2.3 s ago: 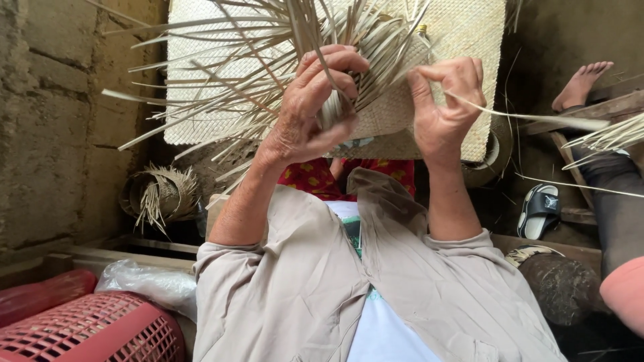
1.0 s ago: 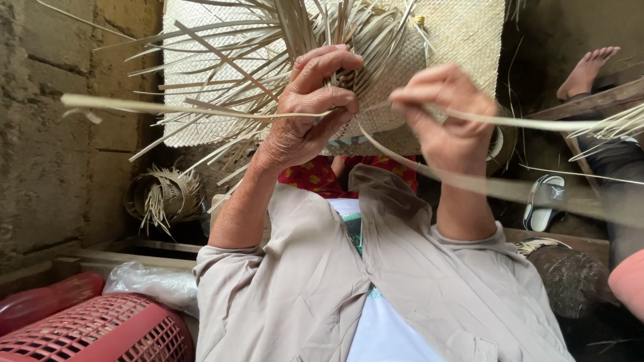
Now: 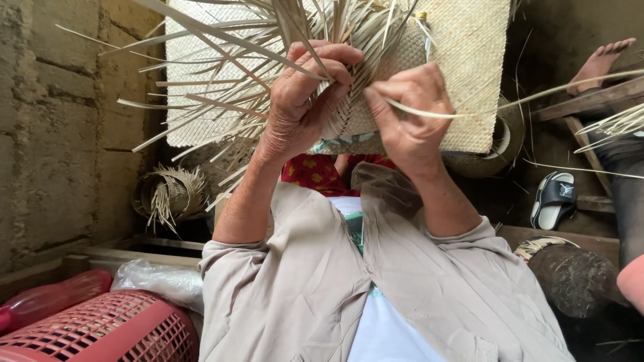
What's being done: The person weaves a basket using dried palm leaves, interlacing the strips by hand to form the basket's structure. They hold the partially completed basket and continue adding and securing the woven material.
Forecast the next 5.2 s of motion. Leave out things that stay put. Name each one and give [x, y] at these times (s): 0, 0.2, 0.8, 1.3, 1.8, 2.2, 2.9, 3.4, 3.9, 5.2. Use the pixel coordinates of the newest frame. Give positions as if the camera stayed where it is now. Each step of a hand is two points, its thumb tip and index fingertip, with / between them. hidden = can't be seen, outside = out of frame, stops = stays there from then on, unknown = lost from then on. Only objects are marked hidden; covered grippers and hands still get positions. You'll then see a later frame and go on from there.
partly woven palm-leaf basket: [364, 80] [368, 78] [367, 76] [374, 69] [367, 75] [360, 74] [371, 73] [369, 75] [378, 65] [369, 74]
left hand: [343, 79]/[345, 82] [344, 94]/[346, 85] [348, 101]/[352, 80] [354, 98]/[362, 97] [347, 99]/[344, 71] [334, 73]/[335, 67] [347, 97]/[344, 85] [349, 92]/[345, 81] [352, 89]/[345, 85] [357, 93]/[352, 85]
right hand: [372, 87]/[379, 93] [409, 53]/[413, 68] [367, 111]/[383, 60] [374, 109]/[371, 102] [333, 88]/[322, 80] [345, 103]/[349, 94] [380, 82]/[392, 32] [362, 119]/[366, 38] [353, 89]/[360, 85] [389, 84]/[391, 87]

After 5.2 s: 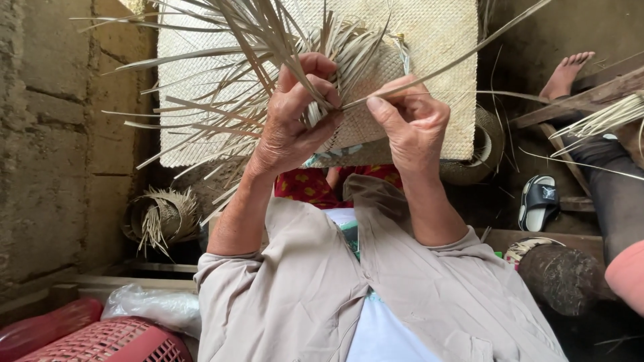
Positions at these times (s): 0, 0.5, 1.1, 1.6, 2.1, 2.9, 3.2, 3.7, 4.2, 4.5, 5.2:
partly woven palm-leaf basket: [352, 93] [353, 92] [340, 91] [342, 94] [342, 90] [345, 88] [340, 98] [339, 93] [346, 86] [343, 92] [342, 95]
left hand: [342, 110]/[337, 102] [340, 105]/[344, 105] [320, 83]/[325, 75] [323, 90]/[328, 85] [338, 104]/[333, 82] [336, 100]/[337, 97] [331, 95]/[328, 83] [318, 79]/[322, 71] [326, 103]/[328, 80] [332, 101]/[326, 81] [337, 97]/[339, 99]
right hand: [371, 100]/[373, 103] [377, 68]/[385, 70] [354, 76]/[348, 70] [368, 75]/[377, 86] [346, 87]/[354, 84] [335, 46]/[345, 41] [319, 74]/[317, 67] [350, 81]/[359, 87] [373, 56]/[367, 55] [383, 58]/[364, 53] [360, 56]/[367, 56]

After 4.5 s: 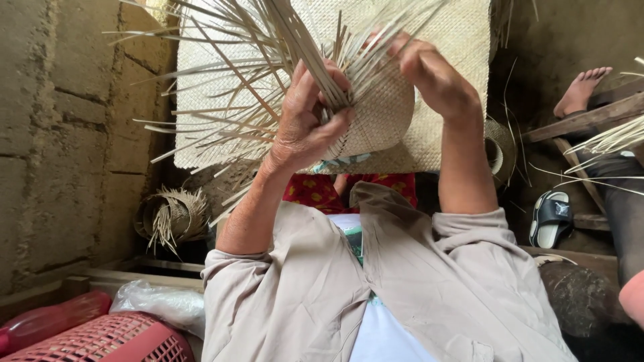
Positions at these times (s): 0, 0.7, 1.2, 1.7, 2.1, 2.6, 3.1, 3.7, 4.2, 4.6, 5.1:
left hand: [351, 104]/[346, 85] [356, 100]/[358, 103] [344, 89]/[342, 88] [339, 81]/[345, 79] [347, 100]/[345, 84] [355, 96]/[352, 82] [356, 93]/[358, 94] [338, 72]/[341, 72] [351, 84]/[347, 70] [359, 88]/[368, 76] [361, 93]/[357, 81]
right hand: [403, 64]/[384, 59] [380, 62]/[387, 61] [350, 64]/[352, 57] [375, 76]/[384, 88] [394, 65]/[388, 53] [369, 76]/[376, 75] [372, 52]/[382, 50] [363, 75]/[362, 63] [383, 58]/[394, 66] [397, 49]/[389, 71] [371, 83]/[378, 79]

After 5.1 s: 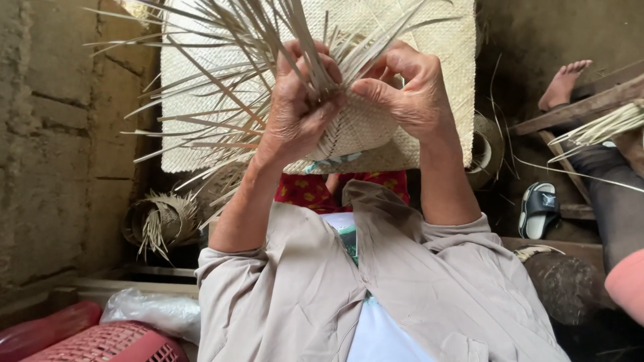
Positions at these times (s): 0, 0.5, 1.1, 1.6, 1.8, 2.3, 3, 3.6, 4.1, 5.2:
partly woven palm-leaf basket: [347, 101] [348, 101] [347, 103] [342, 98] [344, 96] [347, 95] [350, 92] [343, 95] [345, 94] [363, 101]
left hand: [343, 95]/[339, 83] [347, 92]/[347, 87] [337, 87]/[336, 62] [321, 65]/[327, 62] [322, 66]/[329, 61] [333, 86]/[344, 69] [339, 73]/[343, 73] [323, 58]/[325, 60] [326, 58]/[323, 60] [359, 88]/[350, 72]
right hand: [353, 85]/[361, 81] [364, 86]/[359, 85] [307, 66]/[316, 57] [349, 61]/[356, 74] [370, 46]/[379, 59] [354, 60]/[358, 58] [353, 26]/[362, 23] [352, 54]/[347, 44] [372, 44]/[382, 53] [422, 102]/[399, 95]

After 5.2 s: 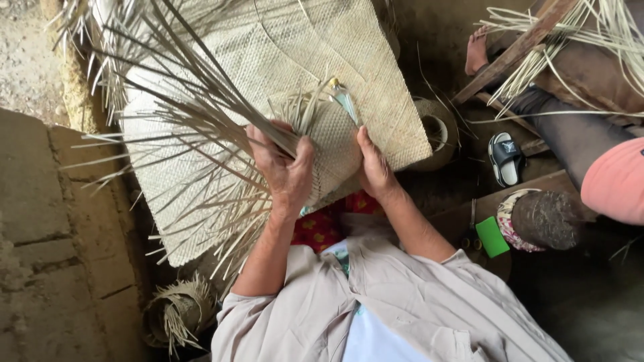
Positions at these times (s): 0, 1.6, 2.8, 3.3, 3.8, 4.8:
partly woven palm-leaf basket: [314, 143] [283, 139] [288, 149] [295, 150] [305, 161] [287, 168]
left hand: [305, 138]/[292, 128] [228, 141]/[220, 133] [209, 266]/[167, 273] [325, 241]/[305, 202] unknown
right hand: [365, 122]/[343, 120] [346, 118]/[338, 117] [342, 144]/[316, 139] [356, 139]/[333, 122] [364, 135]/[319, 124] [338, 136]/[324, 127]

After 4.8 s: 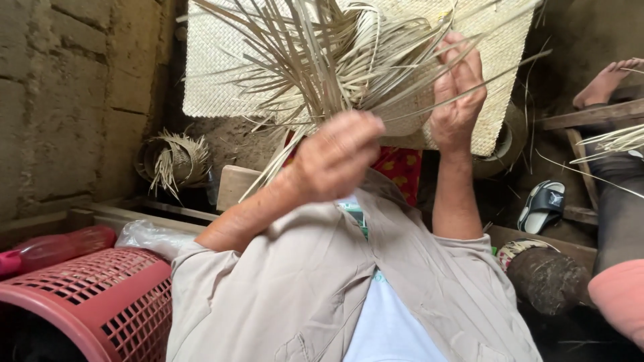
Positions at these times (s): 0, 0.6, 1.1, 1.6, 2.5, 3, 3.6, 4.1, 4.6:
partly woven palm-leaf basket: [374, 68] [388, 69] [389, 69] [394, 95] [386, 88] [381, 92] [386, 93] [390, 94] [392, 91]
left hand: [363, 160]/[375, 155] [356, 122]/[371, 88] [360, 105]/[372, 102] [332, 109]/[322, 60] [333, 64]/[330, 41] [184, 151]/[188, 144] [355, 144]/[370, 127] [369, 129]/[375, 137] [368, 128]/[370, 135]
right hand: [445, 68]/[435, 50] [379, 120]/[385, 112] [389, 111]/[387, 105] [465, 99]/[442, 79] [462, 98]/[447, 73] [438, 130]/[441, 113] [396, 131]/[399, 133] [388, 142]/[387, 138] [415, 97]/[424, 101]

